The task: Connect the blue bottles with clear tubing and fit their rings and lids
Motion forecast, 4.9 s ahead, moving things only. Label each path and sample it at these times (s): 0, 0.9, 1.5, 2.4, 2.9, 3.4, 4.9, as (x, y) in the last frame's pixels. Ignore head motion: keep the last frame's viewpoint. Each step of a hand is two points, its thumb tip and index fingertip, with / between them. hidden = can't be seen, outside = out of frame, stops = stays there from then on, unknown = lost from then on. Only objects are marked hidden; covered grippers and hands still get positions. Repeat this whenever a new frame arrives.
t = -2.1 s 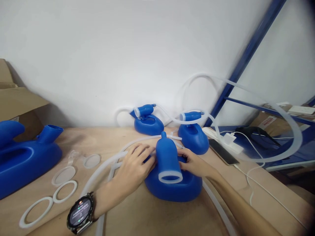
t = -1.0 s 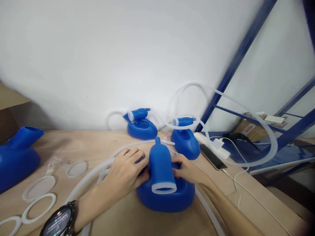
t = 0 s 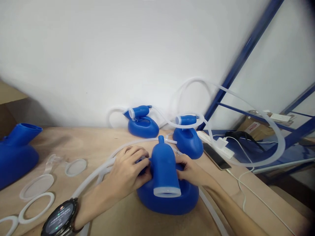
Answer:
small blue funnel bottle with handle: (164, 169) (164, 169) (164, 169) (164, 169) (164, 169) (159, 170) (152, 188)
clear corrugated tube: (88, 181) (86, 180) (82, 181) (78, 181) (124, 161) hidden hidden
left hand: (147, 163)/(148, 167) (146, 165)/(147, 168) (145, 165)/(148, 166) (147, 165)/(147, 165) (134, 169)/(140, 149) unknown
right hand: (167, 173)/(164, 174) (167, 173)/(168, 178) (167, 175)/(166, 176) (167, 172)/(171, 178) (168, 169)/(168, 137) (163, 173)/(163, 142) (166, 184)/(172, 132)

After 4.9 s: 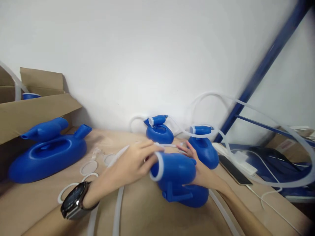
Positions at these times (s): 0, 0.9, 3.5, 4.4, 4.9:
small blue funnel bottle with handle: (175, 169) (180, 151) (205, 133) (173, 158) (170, 160)
clear corrugated tube: (93, 222) (93, 222) (112, 174) (103, 196) (104, 197)
clear round lid with strap: (110, 160) hidden hidden (156, 143) (148, 144)
left hand: (154, 154)/(165, 153) (153, 148)/(160, 141) unknown
right hand: (182, 180)/(187, 139) (193, 138)/(188, 141) (204, 139)/(206, 137) (183, 146)/(178, 142) (183, 148)/(173, 138)

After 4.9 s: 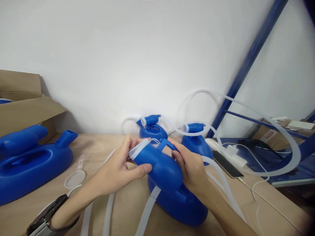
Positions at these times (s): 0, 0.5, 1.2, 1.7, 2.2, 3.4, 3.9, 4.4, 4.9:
small blue funnel bottle with handle: (160, 167) (161, 183) (160, 179) (157, 177) (156, 177) (139, 151) (175, 214) (177, 213) (152, 193)
clear corrugated tube: (88, 216) (102, 172) (107, 163) (185, 211) (187, 213) (201, 197) (219, 168) (234, 173) (172, 162)
clear round lid with strap: (139, 148) (137, 166) (137, 162) (134, 163) (133, 167) (116, 141) (155, 188) (156, 188) (134, 171)
left hand: (151, 163)/(143, 146) (151, 199)/(148, 141) (153, 167)/(155, 141) (150, 156)/(155, 151) (147, 158)/(158, 155) (138, 149)/(133, 126) (172, 217)/(171, 184) (175, 214)/(174, 189) (151, 192)/(154, 166)
right hand: (176, 150)/(165, 139) (176, 209)/(168, 167) (166, 194)/(159, 167) (156, 192)/(153, 175) (156, 195)/(153, 176) (231, 154)/(188, 132) (271, 131)/(223, 131) outside/(255, 139) (189, 163)/(176, 155)

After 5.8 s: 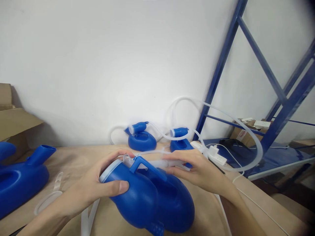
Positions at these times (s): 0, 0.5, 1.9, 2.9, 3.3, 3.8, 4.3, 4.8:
small blue funnel bottle with handle: (133, 195) (133, 197) hidden hidden (142, 177) (128, 155) (134, 165) (137, 167)
clear corrugated tube: (157, 164) (155, 161) (206, 151) (177, 160) (218, 176) (192, 128) (199, 135) (197, 138)
clear round lid with strap: (110, 170) (112, 172) hidden hidden (116, 184) (103, 166) (109, 176) (111, 178)
right hand: (167, 168)/(159, 158) (166, 161)/(160, 157) (176, 152)/(179, 172) (171, 142)/(178, 171) (176, 146)/(180, 171) (191, 149)/(183, 150) (173, 147)/(164, 161) (166, 153)/(165, 170)

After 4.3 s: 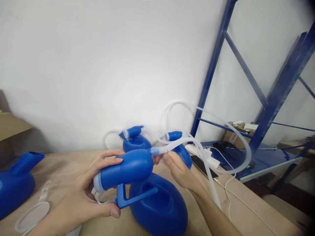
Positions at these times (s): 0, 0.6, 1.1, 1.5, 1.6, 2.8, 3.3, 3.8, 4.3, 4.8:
large blue bottle: (159, 205) (159, 205) (159, 205) (159, 205) (159, 205) hidden (154, 186) (93, 150) (97, 159) (89, 167)
small blue funnel bottle with handle: (125, 170) (128, 173) (127, 171) (129, 172) (128, 172) (148, 179) (83, 143) stops
clear corrugated tube: (187, 139) (187, 141) (184, 138) (180, 136) (180, 137) (142, 134) stops
clear round lid with strap: (97, 182) (100, 184) (99, 180) (100, 179) (99, 178) (139, 199) (120, 153) stops
large blue bottle: (13, 193) (13, 193) (13, 193) (13, 193) (13, 193) (13, 193) (13, 193) (13, 193) (13, 193) outside
small blue funnel bottle with handle: outside outside outside outside outside outside outside outside outside (23, 149)
left hand: (119, 211)/(121, 162) (119, 213)/(124, 167) (116, 193)/(126, 172) (115, 189)/(127, 176) (115, 190)/(127, 175) (140, 190)/(156, 188) (108, 183)/(122, 155) unknown
right hand: (164, 151)/(156, 165) (157, 157)/(157, 174) (153, 156)/(157, 174) (152, 156)/(156, 178) (153, 154)/(156, 178) unknown

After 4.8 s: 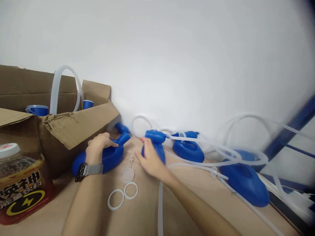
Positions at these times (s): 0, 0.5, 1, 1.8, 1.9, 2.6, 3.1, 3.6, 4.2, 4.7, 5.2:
large blue bottle: (104, 159) (91, 154) (133, 174) (205, 208) (211, 210) (207, 206) (218, 214) (220, 223) (218, 220) (220, 217) (223, 216)
small blue funnel bottle with handle: (122, 128) (118, 128) (122, 115) (232, 199) (232, 202) (264, 218) stops
white ring: (116, 199) (116, 199) (116, 199) (116, 199) (116, 199) (116, 199) (174, 179) hidden hidden (180, 180) (180, 180)
white ring: (131, 191) (131, 191) (131, 191) (131, 191) (131, 191) (131, 191) hidden hidden hidden (167, 188) (165, 184)
left hand: (118, 144)/(111, 141) (110, 145)/(103, 142) unknown
right hand: (136, 148)/(137, 136) (120, 128)/(123, 125) (119, 118)/(126, 115) (235, 201)/(238, 190) (233, 203)/(239, 190) (197, 207)/(195, 180) (209, 200)/(203, 184) (212, 209)/(204, 190) (210, 205)/(203, 188) (213, 201)/(207, 186) (217, 200)/(208, 180)

